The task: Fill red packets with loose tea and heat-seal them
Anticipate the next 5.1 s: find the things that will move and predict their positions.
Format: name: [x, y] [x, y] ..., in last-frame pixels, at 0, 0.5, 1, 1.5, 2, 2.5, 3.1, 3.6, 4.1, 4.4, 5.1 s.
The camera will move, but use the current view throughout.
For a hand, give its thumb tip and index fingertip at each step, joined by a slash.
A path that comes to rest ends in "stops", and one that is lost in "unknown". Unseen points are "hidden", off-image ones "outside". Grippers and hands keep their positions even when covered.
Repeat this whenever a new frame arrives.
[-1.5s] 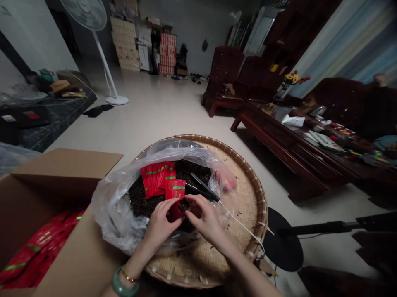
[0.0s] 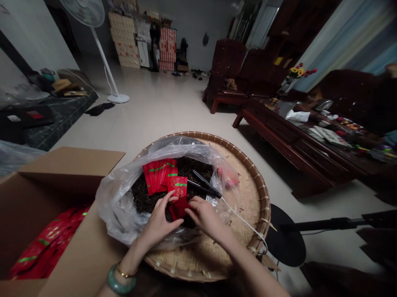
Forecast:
red tea packet: [177, 210] [179, 209] [174, 204] [174, 203] [177, 203] [171, 201] [174, 203] [174, 206] [177, 207] [175, 206] [180, 212]
left hand: [179, 217]/[175, 193] [184, 215]/[184, 207] [176, 207]/[175, 198] [174, 206]/[175, 193] [173, 203]/[178, 198] [176, 210]/[180, 209] [175, 208]/[177, 208] [173, 211]/[178, 210] [176, 211]/[181, 211] [178, 206]/[177, 193] [184, 203]/[183, 202]
right hand: [186, 210]/[186, 214] [188, 207]/[183, 208] [195, 216]/[186, 211] [194, 208]/[192, 204] [197, 197]/[199, 193] [180, 200]/[182, 194] [186, 204]/[175, 199] [189, 204]/[177, 202] [185, 213]/[186, 209] [181, 209]/[185, 209] [185, 202]/[187, 196]

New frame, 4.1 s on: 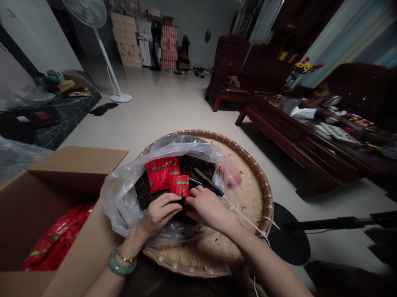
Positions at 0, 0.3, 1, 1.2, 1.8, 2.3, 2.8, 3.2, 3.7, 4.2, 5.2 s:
black handheld heat sealer: [208, 183] [208, 183] [208, 183] [208, 183] [208, 183] [208, 183] [202, 177] [200, 178] [201, 186] [191, 190] [190, 191]
red tea packet: [179, 205] [176, 204] [181, 210] [182, 207] [185, 207] [185, 211] [182, 204] [181, 211] [179, 202] [180, 207] [180, 208]
left hand: [178, 209]/[182, 209] [179, 203]/[178, 191] [185, 201]/[184, 199] [190, 211]/[187, 197] [188, 224]/[188, 211] [196, 214]/[191, 211] [191, 207]/[188, 202] [191, 221]/[187, 209] [189, 208]/[185, 200] [190, 211]/[184, 207] [189, 211]/[185, 207]
right hand: [187, 210]/[188, 207] [183, 206]/[187, 206] [186, 199]/[188, 194] [185, 195]/[188, 198] [187, 186]/[195, 195] [181, 193]/[189, 200] [199, 183]/[199, 175] [202, 186]/[200, 173] [202, 198]/[197, 182] [193, 198]/[188, 188] [192, 198]/[188, 189]

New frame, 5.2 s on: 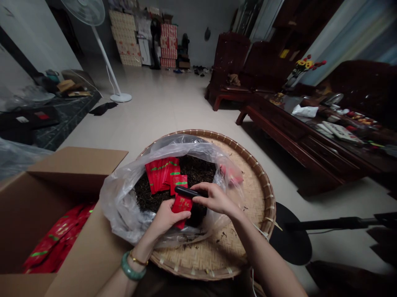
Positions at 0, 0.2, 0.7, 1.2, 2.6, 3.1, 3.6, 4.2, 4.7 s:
black handheld heat sealer: [192, 193] [203, 181] [205, 189] stops
red tea packet: [181, 210] [182, 207] [184, 212] [77, 209] hidden hidden hidden hidden hidden
red tea packet: [179, 182] [179, 182] [179, 182] [179, 182] [176, 199] [177, 197] [179, 206] [181, 206] [175, 205]
left hand: [191, 212]/[186, 209] [190, 212]/[186, 209] [192, 217]/[188, 213] [110, 219]/[115, 187] [179, 198]/[175, 194] [172, 195]/[174, 190] [172, 202]/[173, 200] [176, 210]/[174, 193] [173, 209]/[175, 196]
right hand: [194, 200]/[189, 191] [201, 190]/[199, 179] [184, 192]/[187, 197] [194, 184]/[191, 187] [188, 187]/[186, 185] [181, 200]/[178, 194] [185, 203]/[177, 203] [192, 204]/[183, 205] [199, 195]/[192, 200]

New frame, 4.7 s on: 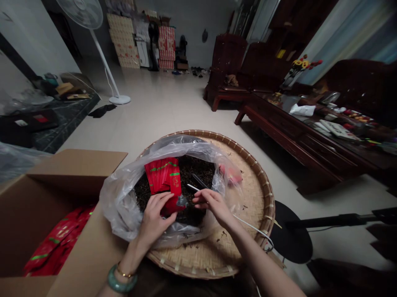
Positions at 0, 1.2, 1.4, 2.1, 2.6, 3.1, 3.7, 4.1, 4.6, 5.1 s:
red tea packet: [174, 204] [165, 202] [164, 202] [172, 201] stops
left hand: [172, 209]/[174, 196] [169, 205]/[167, 191] [169, 205]/[166, 192] [173, 206]/[172, 193] [177, 207]/[178, 193] stops
right hand: [198, 194]/[191, 200] [185, 216]/[177, 203] [186, 213]/[179, 206] [194, 197]/[191, 188] [188, 205]/[180, 194] [187, 205]/[176, 196] [186, 201]/[178, 198] [185, 210]/[177, 200] [186, 201]/[178, 193] [182, 199]/[178, 195]

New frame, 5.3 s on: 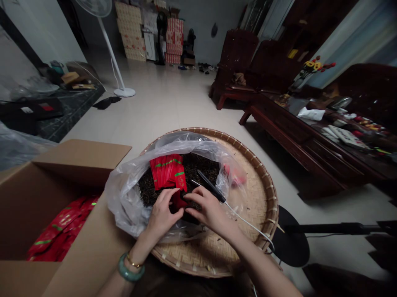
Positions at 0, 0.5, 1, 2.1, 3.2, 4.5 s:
black handheld heat sealer: [210, 186] [210, 186] [210, 186] [210, 186] [210, 186] [205, 179]
red tea packet: [178, 200] [178, 200] [178, 207] [190, 208] [188, 209] [185, 209]
left hand: [179, 206]/[180, 190] [180, 206]/[181, 190] [178, 211]/[182, 198] [197, 224]/[194, 207] [197, 212]/[193, 206] [195, 206]/[191, 201]
right hand: [187, 206]/[183, 199] [188, 201]/[183, 194] [190, 216]/[182, 216] [192, 196]/[205, 206] [190, 196]/[189, 193] [207, 187]/[206, 174]

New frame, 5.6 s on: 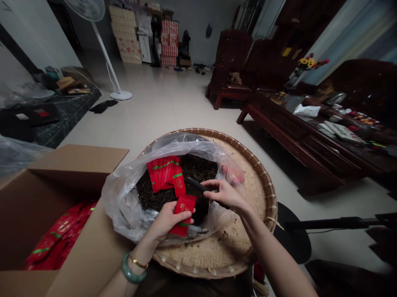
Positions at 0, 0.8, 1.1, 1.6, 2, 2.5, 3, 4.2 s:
black handheld heat sealer: [200, 186] [196, 194] [204, 188] [213, 196] stops
red tea packet: [183, 214] [184, 215] [183, 212] [188, 218] [191, 214] [4, 253] hidden hidden
red tea packet: [179, 181] [179, 181] [179, 181] [179, 181] [179, 181] [178, 184] [179, 199] [178, 208]
left hand: [194, 213]/[192, 208] [194, 217]/[191, 208] [192, 216]/[189, 206] [194, 214]/[193, 213] [193, 214]/[192, 211] [160, 196]/[155, 185] [169, 195]/[164, 184] [181, 205]/[177, 197]
right hand: [202, 197]/[196, 190] [200, 201]/[195, 193] [206, 194]/[205, 183] [187, 194]/[193, 202] [201, 182]/[193, 193] [175, 194]/[181, 187] [187, 192]/[182, 195] [191, 195]/[187, 197]

